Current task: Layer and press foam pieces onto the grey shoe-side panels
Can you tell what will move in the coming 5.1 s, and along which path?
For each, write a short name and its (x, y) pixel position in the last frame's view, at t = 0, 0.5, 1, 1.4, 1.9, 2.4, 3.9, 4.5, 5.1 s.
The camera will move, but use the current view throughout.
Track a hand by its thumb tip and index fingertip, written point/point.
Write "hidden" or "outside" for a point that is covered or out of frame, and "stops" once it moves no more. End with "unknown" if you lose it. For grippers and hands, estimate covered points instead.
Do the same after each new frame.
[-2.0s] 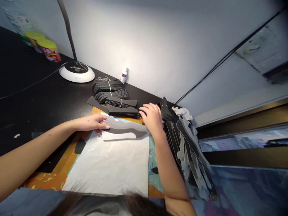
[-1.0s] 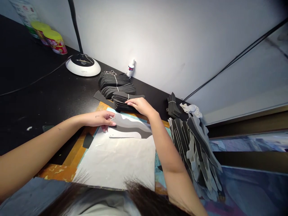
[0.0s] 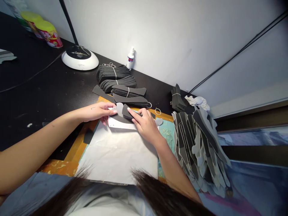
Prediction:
grey layered shoe-side panel: (131, 120) (136, 118) (129, 128) (136, 129) (134, 133) (140, 131) (138, 130) stops
black curved foam strip: (135, 117) (130, 123) (143, 127) (154, 118) (149, 120) (136, 133) (131, 137) stops
left hand: (121, 115)/(116, 115) (122, 111)/(119, 115) (119, 126)/(120, 119) (122, 127)/(120, 120) (119, 131)/(118, 125) (122, 124)/(127, 118) (120, 129)/(118, 130) stops
right hand: (134, 118)/(128, 108) (125, 123)/(123, 125) (143, 124)/(141, 122) (158, 117)/(155, 115) (153, 121)/(148, 118) (136, 134)/(131, 131) (132, 135)/(130, 133) (131, 135)/(127, 135) (131, 135)/(127, 135)

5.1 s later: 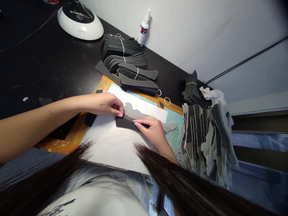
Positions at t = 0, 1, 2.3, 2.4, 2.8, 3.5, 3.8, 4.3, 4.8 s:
left hand: (122, 116)/(121, 117) (123, 115)/(121, 116) (123, 110)/(121, 111) (122, 110)/(121, 111) (120, 110)/(120, 111) (122, 113)/(120, 111) (121, 118)/(120, 117) (119, 122)/(117, 122) unknown

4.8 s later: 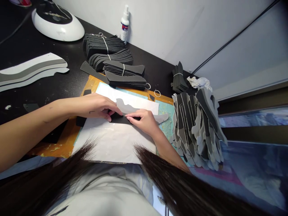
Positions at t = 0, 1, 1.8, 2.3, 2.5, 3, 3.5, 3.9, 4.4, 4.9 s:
black curved foam strip: (126, 120) (126, 121) (127, 121) (128, 121) (128, 122) (129, 121) (134, 120) (136, 122) (137, 121) (135, 119)
right hand: (128, 117)/(124, 117) (127, 118)/(123, 118) (130, 120)/(130, 120) (132, 119)/(132, 121) (132, 119)/(131, 121) (132, 120)/(131, 121) (141, 118)/(139, 119) (140, 119)/(139, 120) (140, 122)/(142, 120) (140, 125)/(143, 112)

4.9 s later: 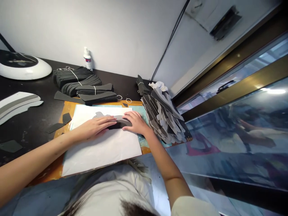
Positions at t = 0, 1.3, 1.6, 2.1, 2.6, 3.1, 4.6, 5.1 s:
grey layered shoe-side panel: (116, 120) (107, 117) (111, 123) (107, 112) (110, 110) (112, 114) (180, 98) (166, 102)
black curved foam strip: (116, 125) hidden hidden (105, 121) (107, 118) (109, 121) (171, 103) (164, 106)
grey layered shoe-side panel: (14, 104) (14, 104) (14, 104) (14, 104) (14, 104) (14, 104) hidden outside
left hand: (107, 129)/(117, 123) (98, 114)/(91, 110) (101, 118)/(96, 114) (94, 118)/(95, 124) (102, 117)/(89, 95) (98, 112)/(96, 104) unknown
right hand: (122, 129)/(121, 118) (118, 115)/(120, 113) (121, 116)/(125, 118) (117, 130)/(117, 106) (119, 127)/(118, 105) (120, 119)/(119, 110) (176, 107)/(177, 102) (170, 112)/(177, 102)

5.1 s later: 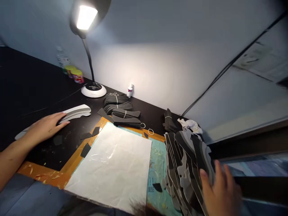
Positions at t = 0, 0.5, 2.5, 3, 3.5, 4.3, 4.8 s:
grey layered shoe-side panel: (61, 118) (58, 114) (124, 151) (124, 154) (125, 154) stops
black curved foam strip: (126, 121) (126, 121) (126, 121) (127, 120) (126, 121) (130, 121) (122, 157)
left hand: (69, 121)/(67, 114) (70, 116)/(66, 106) (109, 131)/(112, 127) (119, 119)/(120, 118) (117, 121)/(119, 121) (117, 122)/(120, 121) (105, 155)/(112, 151)
right hand: (203, 171)/(217, 160) (186, 175)/(202, 161) (117, 146)/(114, 143) (136, 147)/(131, 148) (136, 147)/(131, 147) (134, 134)/(129, 134) (110, 151)/(112, 150)

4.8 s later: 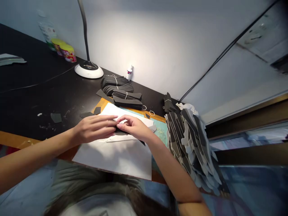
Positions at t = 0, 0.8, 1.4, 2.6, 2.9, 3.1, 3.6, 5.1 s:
black curved foam strip: (128, 131) (121, 135) (120, 136) (120, 136) (120, 136) (120, 136) (120, 136) (120, 138)
left hand: (110, 130)/(117, 127) (113, 132)/(111, 133) (112, 131)/(111, 133) (112, 132)/(110, 133) (112, 130)/(110, 132) (111, 125)/(110, 127) (111, 128)/(109, 129) (112, 139)/(118, 135)
right hand: (116, 125)/(117, 124) (120, 134)/(124, 135) (120, 135)/(122, 136) stops

